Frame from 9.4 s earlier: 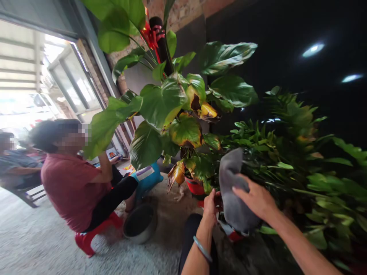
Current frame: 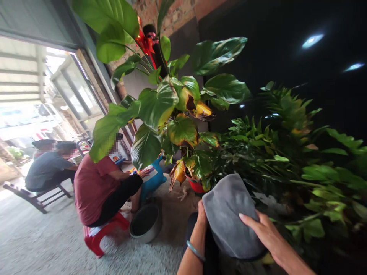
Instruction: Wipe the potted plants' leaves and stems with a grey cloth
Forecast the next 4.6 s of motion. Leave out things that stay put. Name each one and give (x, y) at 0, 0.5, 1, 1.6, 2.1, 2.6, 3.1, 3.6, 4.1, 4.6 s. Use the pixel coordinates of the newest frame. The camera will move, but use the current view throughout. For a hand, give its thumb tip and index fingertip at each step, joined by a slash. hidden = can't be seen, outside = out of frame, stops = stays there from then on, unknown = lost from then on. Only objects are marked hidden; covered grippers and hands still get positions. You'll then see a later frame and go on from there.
grey cloth: (233, 216) (248, 213) (249, 230) (247, 237) (262, 170) (259, 173) (241, 169) (241, 163) (236, 165) (230, 162)
right hand: (241, 214)/(237, 215) (249, 203)/(245, 205) (248, 210)/(246, 204) (274, 186)/(278, 185) unknown

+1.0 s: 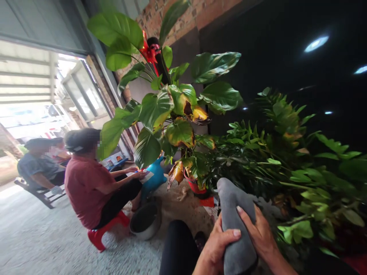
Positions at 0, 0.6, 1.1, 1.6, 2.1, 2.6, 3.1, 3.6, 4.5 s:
grey cloth: (237, 225) (234, 231) (249, 171) (248, 174) (232, 170) (232, 164) (228, 167) (222, 163) (218, 176)
left hand: (240, 233)/(237, 208) (235, 240)/(233, 221) (253, 186)/(242, 175) (246, 188)/(242, 181) (230, 179)/(230, 172) (230, 175)/(230, 167) (225, 175)/(226, 169) (220, 174)/(221, 169) (211, 181)/(215, 176)
right hand: (237, 207)/(237, 204) (265, 187)/(271, 187) unknown

